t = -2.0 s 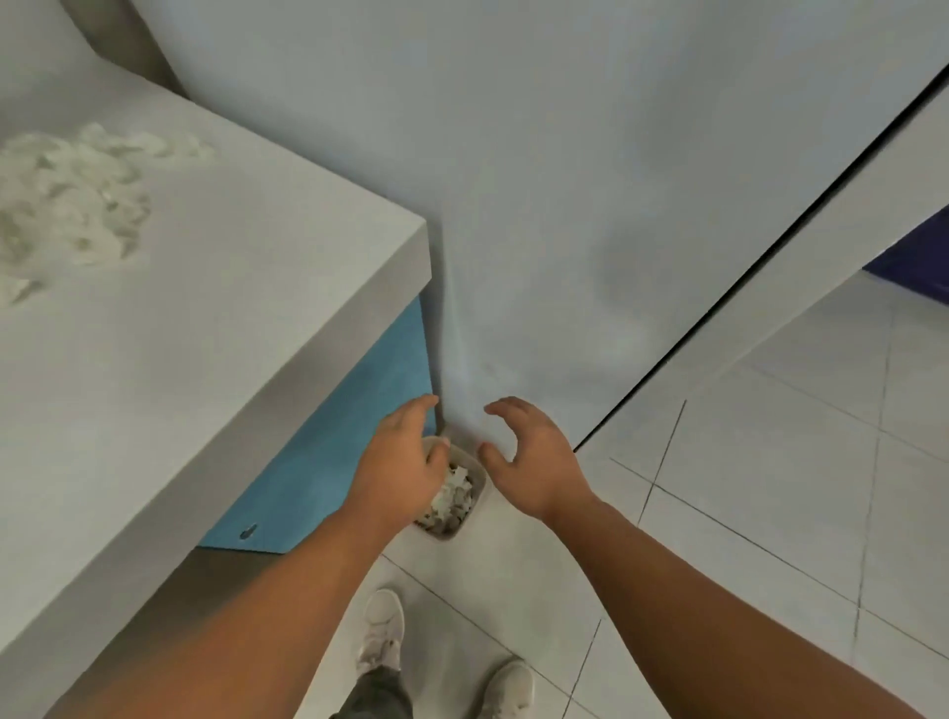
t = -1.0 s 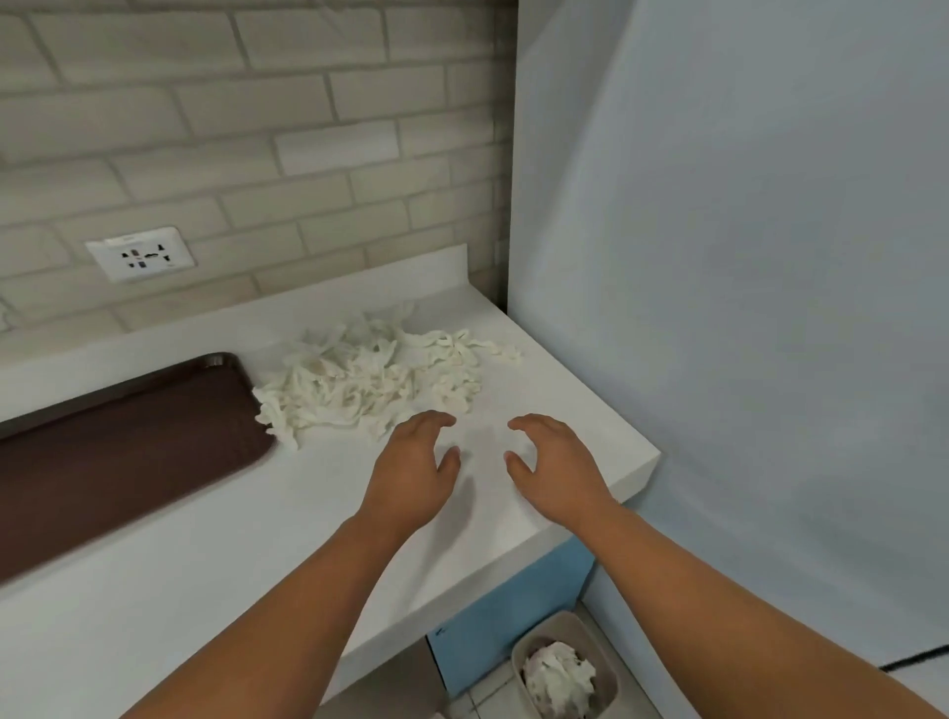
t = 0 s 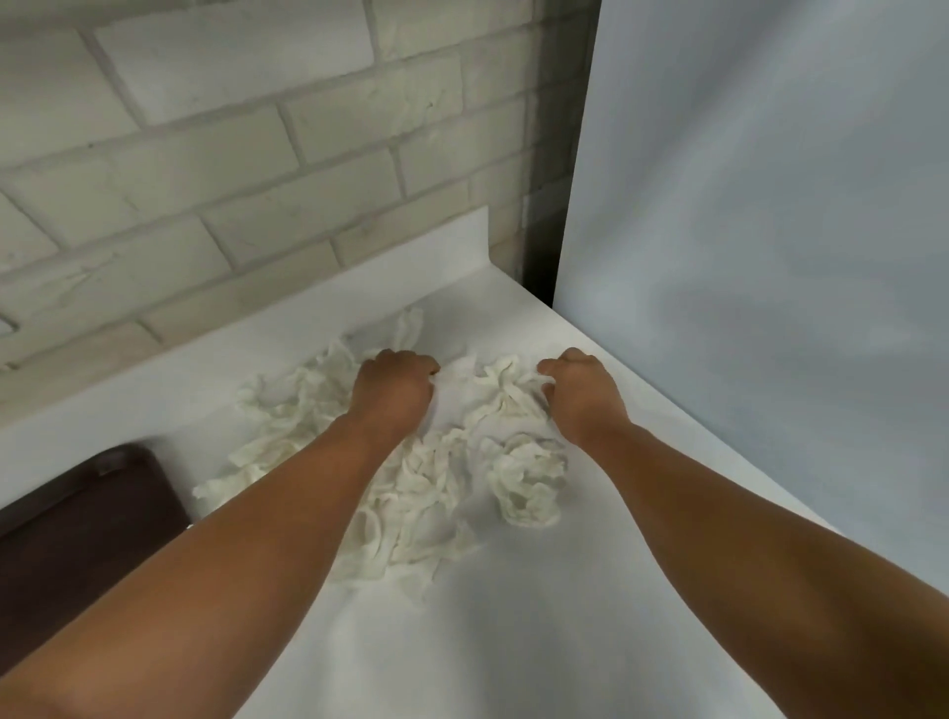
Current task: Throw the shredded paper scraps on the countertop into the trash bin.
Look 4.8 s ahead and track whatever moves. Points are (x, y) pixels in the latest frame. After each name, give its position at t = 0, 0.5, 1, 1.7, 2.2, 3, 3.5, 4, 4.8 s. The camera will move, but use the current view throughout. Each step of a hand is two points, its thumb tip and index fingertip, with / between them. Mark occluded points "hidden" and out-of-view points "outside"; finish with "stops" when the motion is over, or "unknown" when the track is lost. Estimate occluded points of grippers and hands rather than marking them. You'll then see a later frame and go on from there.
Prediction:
white paper scrap bunch: (449, 371) (449, 359) (457, 418) outside outside outside (660, 718) hidden hidden
long white paper strip: (540, 384) (543, 377) (632, 456) outside outside outside outside outside hidden
left hand: (427, 375)/(435, 362) (444, 331)/(417, 370) (432, 405)/(433, 403) outside outside outside outside/(655, 712) outside outside
right hand: (553, 383)/(542, 363) (556, 333)/(545, 362) (630, 389)/(646, 399) outside outside outside outside outside outside

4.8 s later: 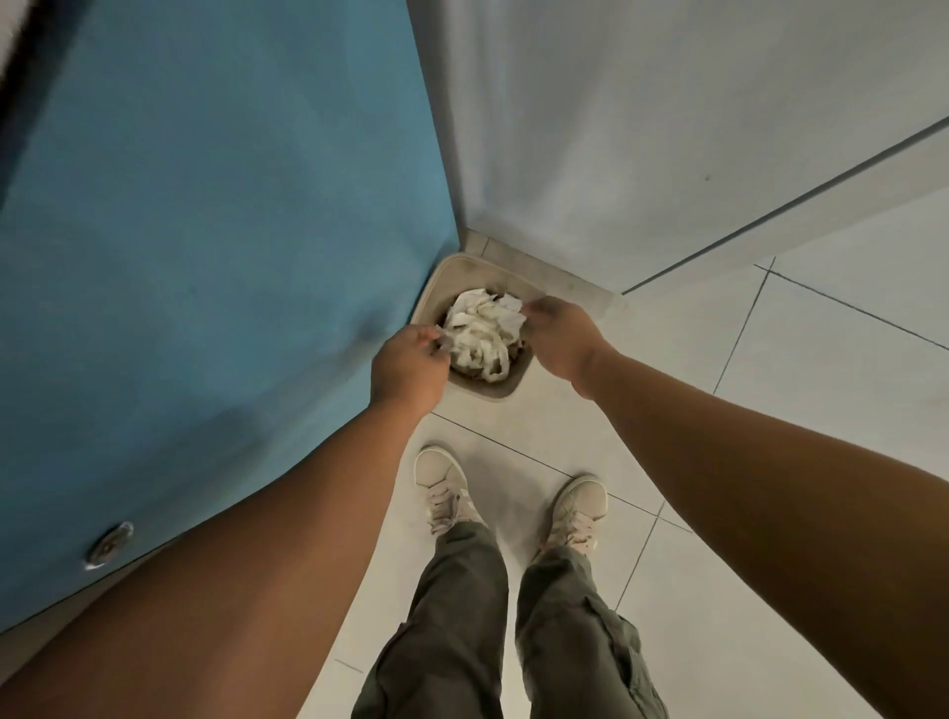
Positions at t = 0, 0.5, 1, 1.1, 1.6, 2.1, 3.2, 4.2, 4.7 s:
left hand: (438, 349)/(441, 333) (522, 270)/(519, 199) unknown
right hand: (532, 326)/(525, 312) (669, 276)/(644, 188) unknown

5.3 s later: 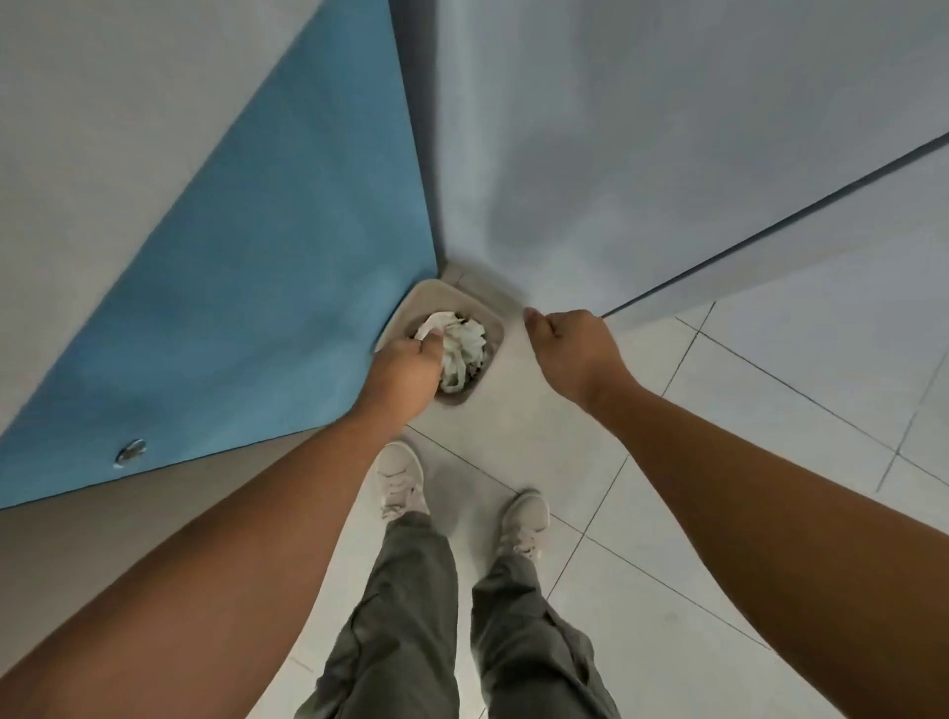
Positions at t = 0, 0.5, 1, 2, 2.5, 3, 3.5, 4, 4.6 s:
left hand: (435, 328)/(431, 376) (437, 346)/(444, 337) (421, 352)/(424, 347) (415, 303)/(394, 240) unknown
right hand: (535, 307)/(560, 353) (502, 349)/(509, 382) (474, 343)/(467, 354) (495, 298)/(499, 250) unknown

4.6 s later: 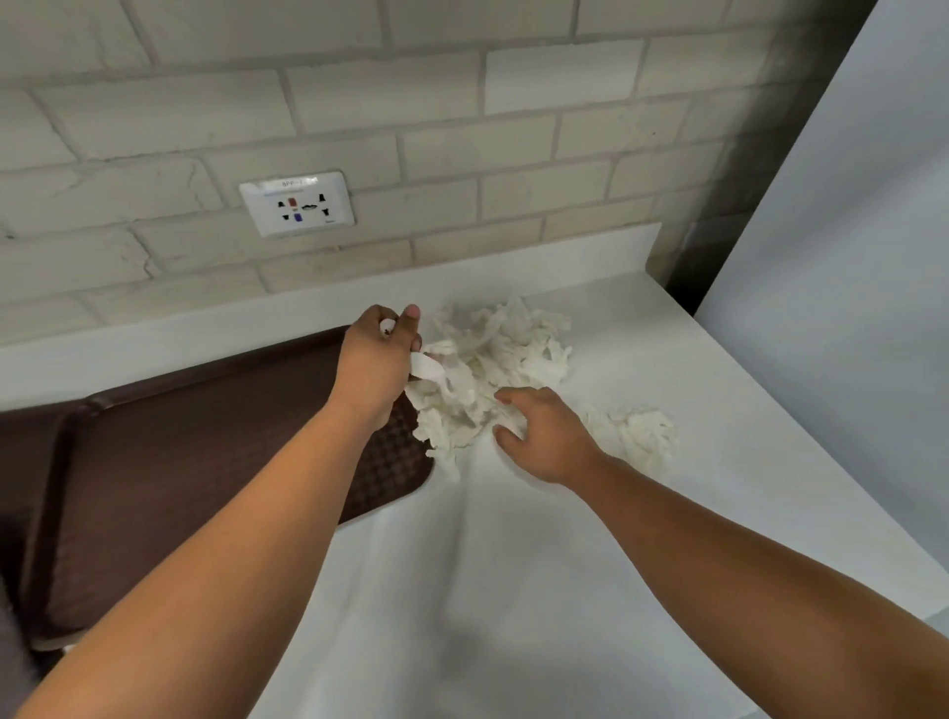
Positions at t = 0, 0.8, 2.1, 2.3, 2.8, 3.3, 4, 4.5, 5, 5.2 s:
large bunch of shredded paper: (427, 374) (440, 459) outside outside outside outside hidden hidden hidden hidden
twisted white paper scraps: (507, 417) (535, 432) outside outside outside outside outside outside hidden hidden
left hand: (412, 304)/(403, 334) (468, 339)/(453, 404) outside outside outside outside outside/(661, 715) (647, 717)/(643, 702) outside outside
right hand: (499, 425)/(499, 391) (556, 451)/(540, 425) outside outside outside outside outside outside outside outside

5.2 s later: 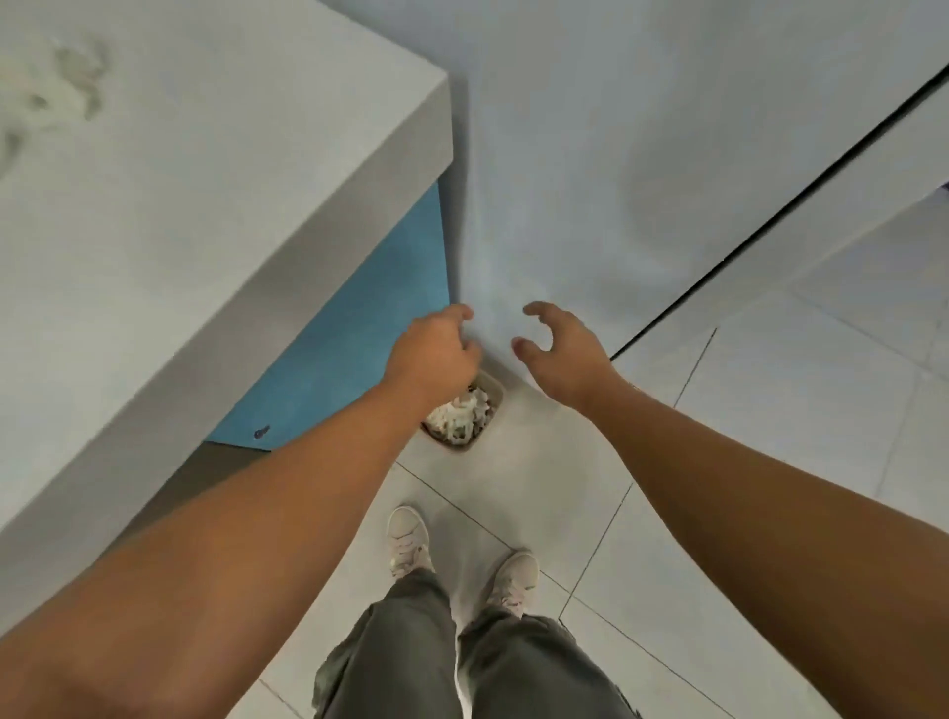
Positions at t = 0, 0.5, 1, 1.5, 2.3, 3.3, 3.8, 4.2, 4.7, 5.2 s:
small white paper shred: (7, 148) (7, 148) (8, 156) (9, 164) outside (316, 331) (441, 392) (443, 413) (456, 402) hidden
crumpled white paper clump: (62, 82) (62, 82) (62, 82) (62, 82) outside (493, 300) (521, 387) (518, 409) (513, 444) (474, 400)
left hand: (474, 338)/(467, 312) (328, 132)/(310, 79) outside outside outside (368, 226)/(377, 298) (435, 397)/(460, 386) (446, 419)/(453, 409) (465, 422)/(462, 394) (425, 421)/(427, 406)
right hand: (517, 340)/(525, 311) (415, 176)/(407, 102) (81, 109)/(73, 68) (22, 103)/(57, 43) outside (526, 249)/(508, 261) (552, 385)/(530, 378) (496, 404)/(506, 406) (521, 428)/(516, 425) (474, 408)/(479, 400)

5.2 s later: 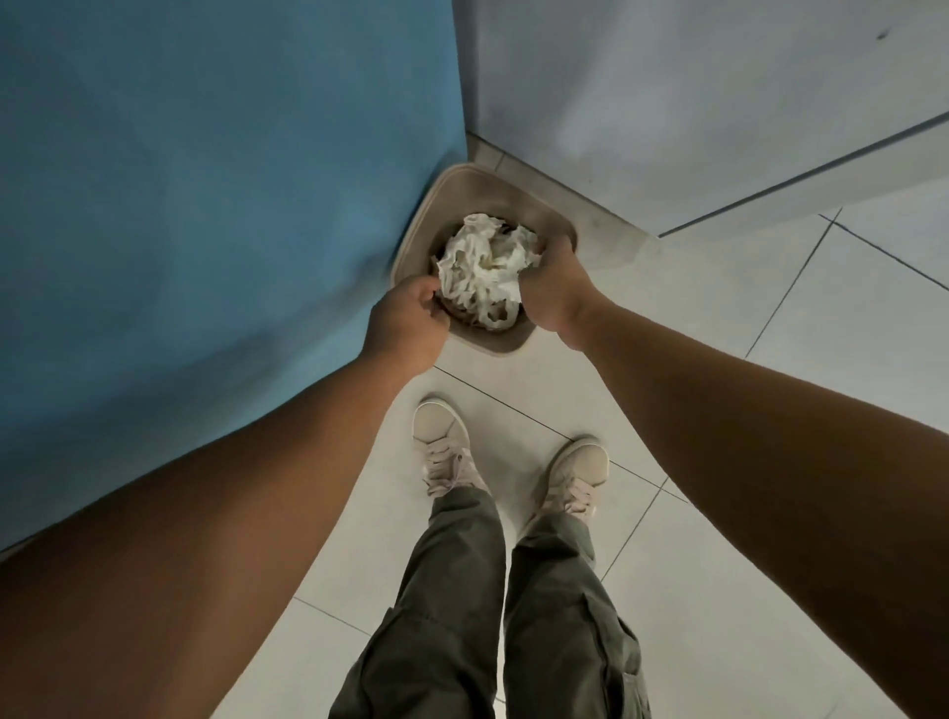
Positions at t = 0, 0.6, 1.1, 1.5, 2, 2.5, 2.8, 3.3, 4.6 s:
left hand: (439, 312)/(438, 281) (484, 276)/(476, 227) unknown
right hand: (529, 277)/(535, 257) (597, 273)/(589, 216) unknown

